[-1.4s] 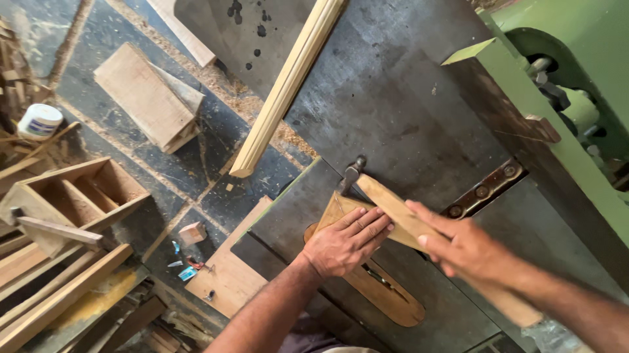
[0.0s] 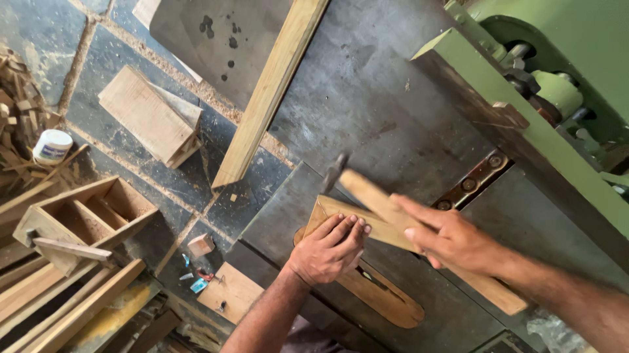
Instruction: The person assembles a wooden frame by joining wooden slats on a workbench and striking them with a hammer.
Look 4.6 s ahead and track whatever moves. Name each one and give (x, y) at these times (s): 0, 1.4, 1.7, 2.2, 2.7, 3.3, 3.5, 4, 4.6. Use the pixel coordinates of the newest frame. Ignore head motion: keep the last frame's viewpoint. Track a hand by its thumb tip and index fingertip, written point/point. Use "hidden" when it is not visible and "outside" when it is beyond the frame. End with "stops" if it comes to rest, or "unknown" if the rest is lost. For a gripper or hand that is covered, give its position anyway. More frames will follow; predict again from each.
wooden-handled hammer: (413, 227) (413, 212) stops
three-sided wooden frame: (403, 235) outside outside outside outside stops
left hand: (359, 247)/(366, 224) (326, 226)/(309, 189) (328, 219)/(311, 181) (293, 273)/(292, 259) (386, 342)/(388, 329) outside/(395, 345) outside/(400, 345) outside/(403, 347) (406, 347)/(422, 335)
right hand: (410, 233)/(394, 194) (429, 252)/(417, 235) (425, 245)/(419, 231) (559, 348)/(565, 341) (529, 277)/(531, 277) (524, 271)/(530, 268) (529, 270)/(536, 265) (569, 330)/(570, 325) (439, 334)/(438, 323)

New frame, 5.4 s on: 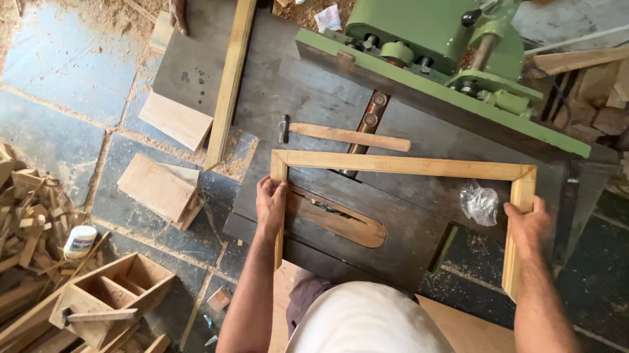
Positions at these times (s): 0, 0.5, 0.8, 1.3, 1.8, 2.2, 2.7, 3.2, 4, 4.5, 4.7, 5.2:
wooden-handled hammer: (340, 135) (340, 135) (340, 135) (340, 135) (340, 135) (306, 119) (347, 177) (411, 206) (420, 199) (421, 201) (421, 199) (424, 196)
three-sided wooden frame: (403, 165) (433, 157) (448, 181) (462, 199) (443, 194) (341, 291) outside outside (395, 257) (403, 247) stops
left hand: (282, 185)/(283, 186) (262, 185)/(268, 187) (243, 184)/(248, 178) (251, 180)/(258, 173) (285, 180)/(285, 173) (285, 188)/(284, 184) (296, 188)/(295, 178) (298, 180)/(300, 171) (231, 125)/(233, 116) (245, 125)/(245, 122) stops
right hand: (501, 202)/(531, 193) (573, 197)/(600, 188) (625, 169)/outside (608, 169)/outside (605, 169)/outside (347, 138)/(355, 125) (366, 197)/(374, 187) (421, 219)/(441, 191) (428, 215)/(451, 184) stops

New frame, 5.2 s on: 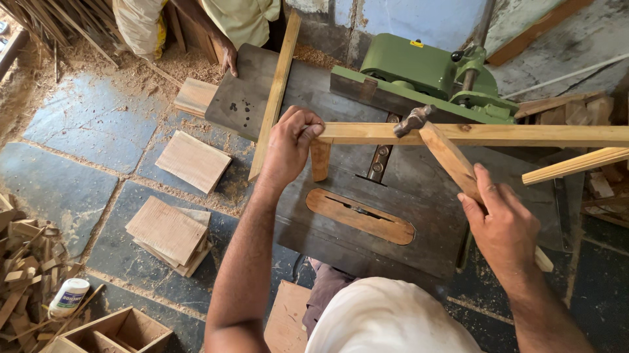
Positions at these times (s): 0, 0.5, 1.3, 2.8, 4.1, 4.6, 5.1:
wooden-handled hammer: (459, 170) (417, 149) (400, 141) (416, 173) (385, 136) (381, 134) (382, 160)
left hand: (320, 125)/(317, 124) (322, 128)/(320, 126) (323, 130)/(322, 128) (332, 140)/(324, 129) (338, 150)/(333, 133) stops
right hand: (460, 197)/(477, 166) (423, 175)/(431, 141) (416, 170)/(421, 137) (425, 190)/(425, 153) (421, 176)/(431, 143) (417, 176)/(429, 141) (416, 188)/(417, 153)

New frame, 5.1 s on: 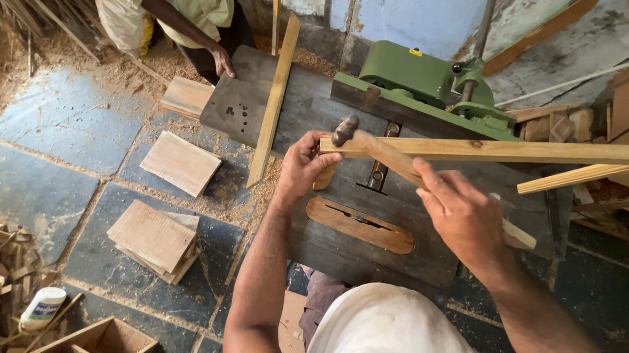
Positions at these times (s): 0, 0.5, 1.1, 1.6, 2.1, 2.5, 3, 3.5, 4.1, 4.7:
wooden-handled hammer: (415, 173) (431, 157) (418, 163) (435, 158) (410, 171) (408, 166) (411, 167) (415, 170) stops
right hand: (418, 195)/(422, 161) (423, 187)/(438, 157) (424, 189)/(435, 159) (421, 188)/(440, 156) (414, 191)/(420, 163) (414, 189)/(421, 161) (418, 188)/(424, 162) (422, 185)/(418, 162) (423, 189)/(413, 165) (419, 186)/(413, 164)

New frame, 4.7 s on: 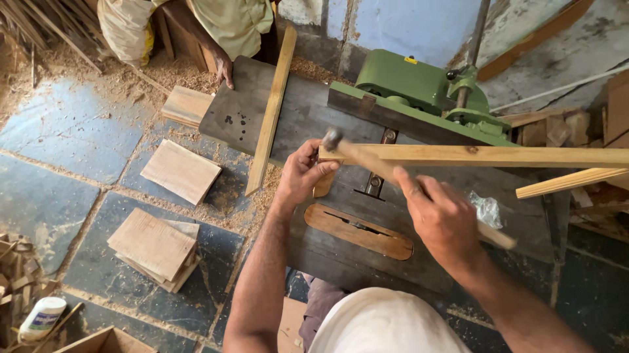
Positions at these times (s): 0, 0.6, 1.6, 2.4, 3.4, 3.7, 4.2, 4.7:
wooden-handled hammer: (403, 178) (381, 259) (377, 261) (377, 261) (377, 261) (371, 261) (543, 261) outside
three-sided wooden frame: (480, 156) (459, 160) (435, 171) (422, 165) (427, 166) (426, 162) (429, 168) (456, 167)
left hand: (335, 166)/(331, 147) (343, 169)/(341, 155) (416, 187)/(406, 162) (429, 180)/(418, 148) (444, 155)/(439, 142) (441, 153)/(446, 141) (485, 153)/(483, 144) (572, 136)/(564, 134)
right hand: (410, 190)/(403, 168) (387, 277)/(392, 257) (457, 215)/(457, 213) (492, 209)/(489, 210) (379, 295)/(386, 263) (380, 277)/(387, 265) (522, 292)/(517, 272) (622, 256)/(613, 238)

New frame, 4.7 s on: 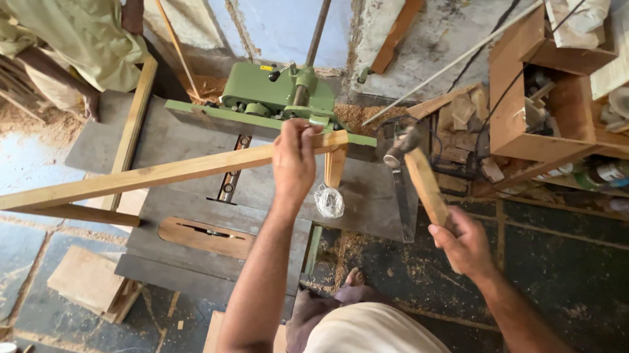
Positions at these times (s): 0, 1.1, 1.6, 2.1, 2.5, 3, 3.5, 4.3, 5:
wooden-handled hammer: (428, 191) (429, 140) (426, 141) (423, 130) (427, 142) (429, 138) (429, 139) (434, 133) (431, 144)
left hand: (310, 127)/(309, 125) (332, 133)/(327, 131) (332, 134)/(329, 131) (332, 134)/(330, 132) (333, 135)/(329, 130) (332, 149)/(320, 132) (333, 150)/(320, 135) (333, 151)/(322, 137) (332, 153)/(319, 141)
right hand: (431, 229)/(430, 213) (437, 162)/(429, 130) (433, 157)/(422, 133) (430, 153)/(426, 124) (431, 158)/(417, 134) (433, 164)/(426, 129) (436, 154)/(421, 128) (436, 151)/(427, 125) (436, 163)/(424, 136)

